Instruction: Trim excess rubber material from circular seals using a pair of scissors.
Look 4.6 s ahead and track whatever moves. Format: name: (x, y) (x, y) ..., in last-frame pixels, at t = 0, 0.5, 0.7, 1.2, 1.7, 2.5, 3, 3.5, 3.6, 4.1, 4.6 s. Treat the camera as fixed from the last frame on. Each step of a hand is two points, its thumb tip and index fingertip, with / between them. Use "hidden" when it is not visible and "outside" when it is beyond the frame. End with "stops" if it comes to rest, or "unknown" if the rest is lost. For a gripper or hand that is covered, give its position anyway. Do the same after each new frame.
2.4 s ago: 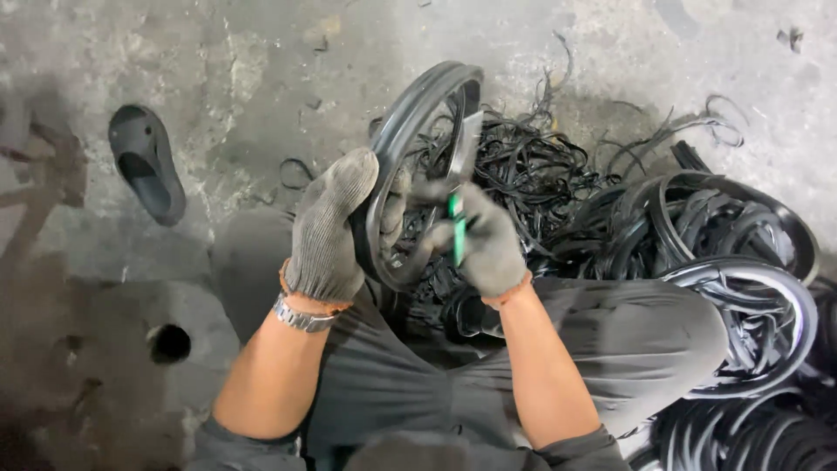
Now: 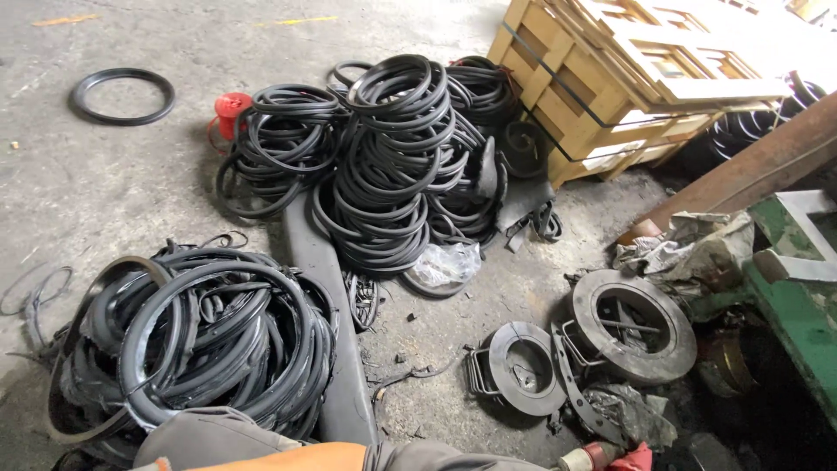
right hand: (275, 309)/(277, 313) (122, 440)/(120, 455) outside outside outside outside outside outside outside outside outside

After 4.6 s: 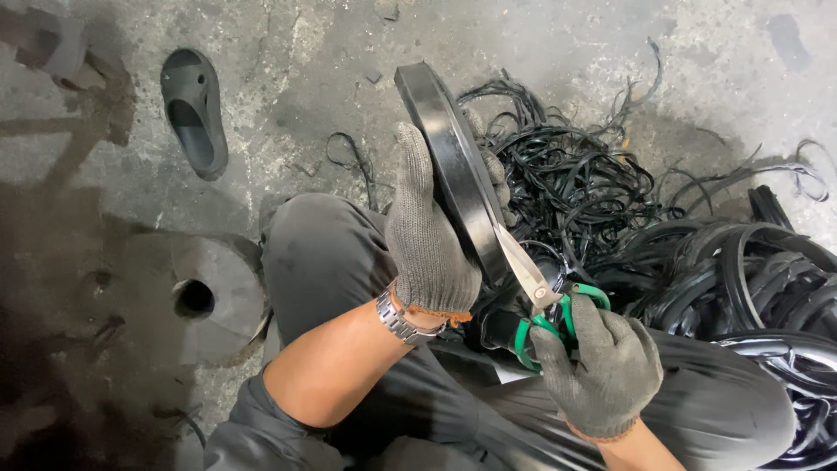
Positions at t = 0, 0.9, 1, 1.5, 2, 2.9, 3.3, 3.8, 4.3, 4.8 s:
black rubber ring seal: (454, 174) (451, 168) (451, 171) (455, 172) (453, 170) (443, 161) (445, 167) (444, 169) (455, 175) (461, 178)
left hand: (408, 137)/(473, 133) (406, 132)/(471, 131) (409, 134)/(477, 131) (412, 134)/(476, 135) (411, 133)/(477, 130) (391, 123)/(469, 128) (393, 118)/(464, 113) (404, 128)/(469, 132) (405, 123)/(472, 135) (418, 124)/(489, 142)

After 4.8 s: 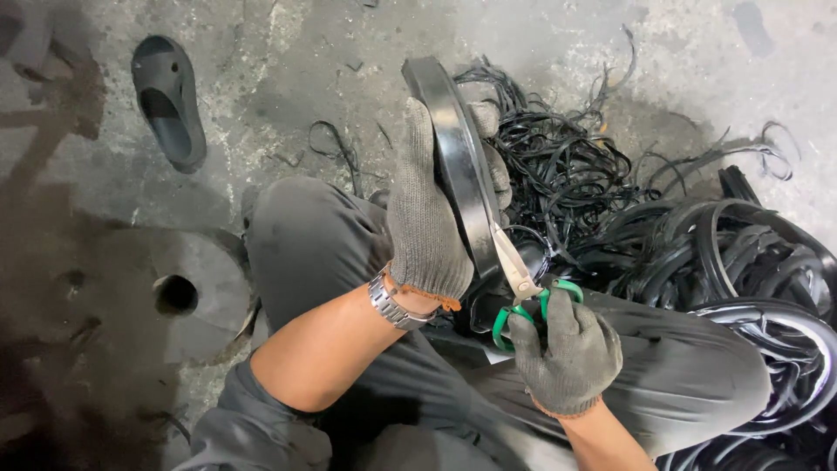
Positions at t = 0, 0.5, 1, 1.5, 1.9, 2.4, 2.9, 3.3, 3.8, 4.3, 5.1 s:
black rubber ring seal: (455, 166) (455, 162) (460, 170) (459, 167) (462, 166) (468, 200) (445, 213) (454, 212) (440, 208) (443, 206) (437, 211)
green-handled scissors: (524, 287) (529, 287) (529, 287) (529, 287) (533, 286) (547, 308) (530, 337) (518, 341) (520, 333) (522, 329) (522, 342)
left hand: (412, 111)/(483, 130) (423, 115)/(486, 127) (431, 124)/(488, 133) (430, 138)/(485, 142) (445, 169)/(464, 138) (437, 167)/(502, 189) (404, 184)/(466, 188) (401, 185)/(462, 185) (393, 184)/(459, 179) (403, 186)/(471, 189) (395, 184)/(461, 178)
right hand: (513, 315)/(554, 286) (518, 315)/(556, 284) (516, 315)/(556, 287) (515, 315)/(554, 289) (518, 318)/(561, 289) (521, 319)/(553, 300) (524, 364)/(549, 326) (511, 372)/(532, 342) (515, 357)/(551, 324) (519, 358)/(553, 322) (520, 368)/(548, 333)

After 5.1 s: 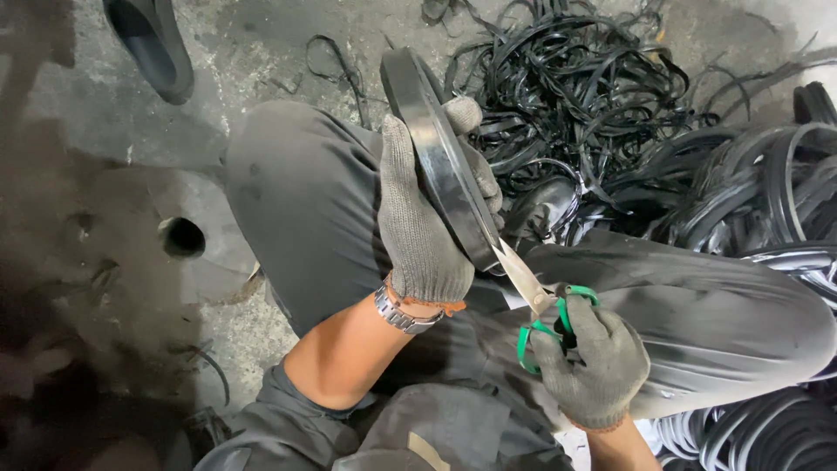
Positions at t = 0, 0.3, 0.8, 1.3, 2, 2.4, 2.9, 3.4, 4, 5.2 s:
black rubber ring seal: (442, 160) (446, 157) (445, 157) (448, 153) (442, 137) (469, 140) (486, 146) (463, 159) (447, 155) (444, 154)
green-handled scissors: (539, 301) (539, 296) (538, 292) (540, 290) (545, 288) (596, 244) (561, 241) (560, 265) (539, 309) (534, 299)
left hand: (387, 125)/(473, 115) (396, 127)/(480, 122) (393, 128)/(474, 119) (406, 135)/(481, 130) (419, 146)/(473, 141) (461, 171)/(509, 162) (444, 151)/(532, 149) (411, 110)/(479, 110) (392, 111)/(463, 92) (387, 105)/(461, 100)
right hand: (535, 329)/(569, 292) (533, 325)/(569, 285) (529, 315)/(570, 282) (532, 317)/(572, 283) (537, 324)/(582, 285) (581, 279)/(591, 249) (508, 286)/(546, 243) (531, 297)/(561, 271) (535, 337)/(562, 303) (530, 327)/(565, 289)

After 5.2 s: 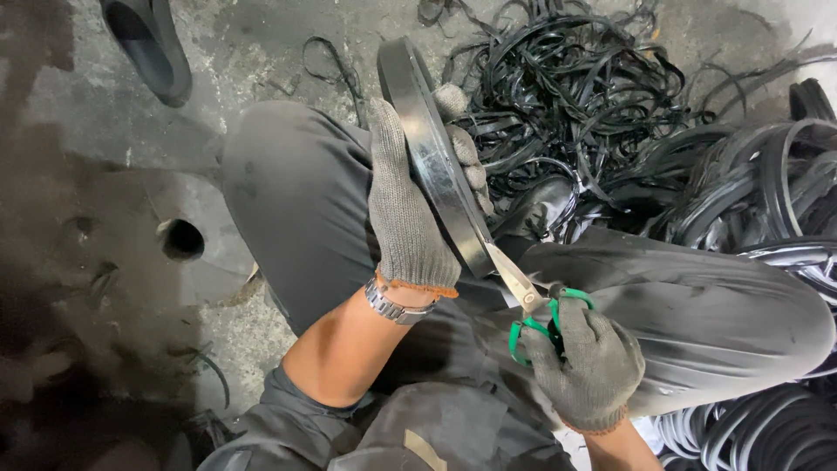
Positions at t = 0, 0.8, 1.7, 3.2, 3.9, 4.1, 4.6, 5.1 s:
black rubber ring seal: (435, 157) (447, 150) (441, 152) (435, 146) (436, 141) (435, 136) (436, 143) (435, 137)
green-handled scissors: (530, 300) (535, 286) (522, 289) (531, 294) (527, 287) (527, 286) (519, 285) (515, 280)
left hand: (377, 111)/(451, 104) (400, 117)/(479, 120) (390, 122)/(470, 118) (392, 126)/(457, 116) (402, 130)/(470, 125) (407, 134)/(463, 140) (407, 137)/(465, 130) (412, 141)/(467, 138)
right hand: (526, 328)/(560, 290) (532, 319)/(564, 281) (515, 319)/(555, 276) (526, 322)/(555, 285) (522, 320)/(557, 282) (521, 321)/(556, 283) (511, 325)/(549, 288) (508, 323)/(543, 285)

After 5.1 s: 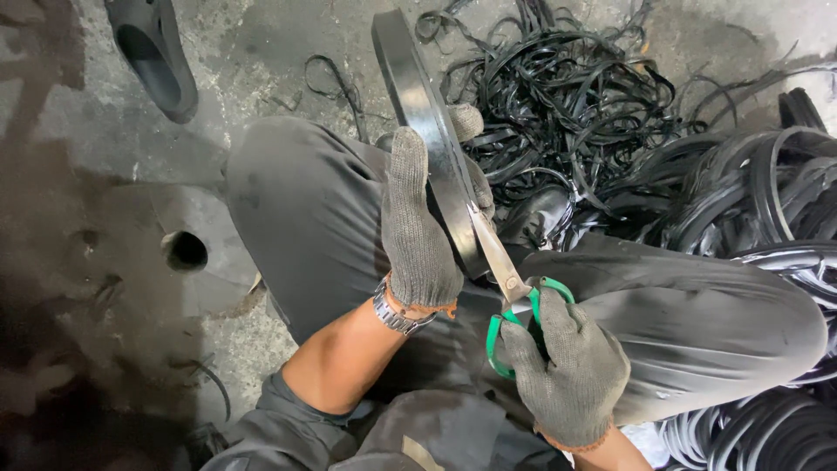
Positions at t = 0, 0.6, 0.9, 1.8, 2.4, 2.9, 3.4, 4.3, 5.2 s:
black rubber ring seal: (432, 144) (429, 147) (427, 150) (441, 152) (433, 149) (434, 145) (437, 138) (457, 176) (441, 168)
green-handled scissors: (513, 285) (513, 279) (510, 280) (531, 292) (517, 296) (516, 291) (519, 278) (499, 261) (522, 312)
left hand: (410, 148)/(463, 145) (404, 135)/(466, 128) (387, 134)/(457, 137) (403, 128)/(475, 125) (400, 132)/(461, 119) (409, 141)/(463, 144) (425, 153)/(456, 139) (410, 131)/(470, 130) (383, 133)/(453, 136)
right hand: (506, 328)/(541, 290) (510, 316)/(532, 280) (500, 319)/(538, 276) (530, 320)/(549, 285) (513, 327)/(548, 290) (509, 324)/(545, 290) (513, 317)/(549, 281) (481, 293)/(506, 256) (519, 335)/(544, 305)

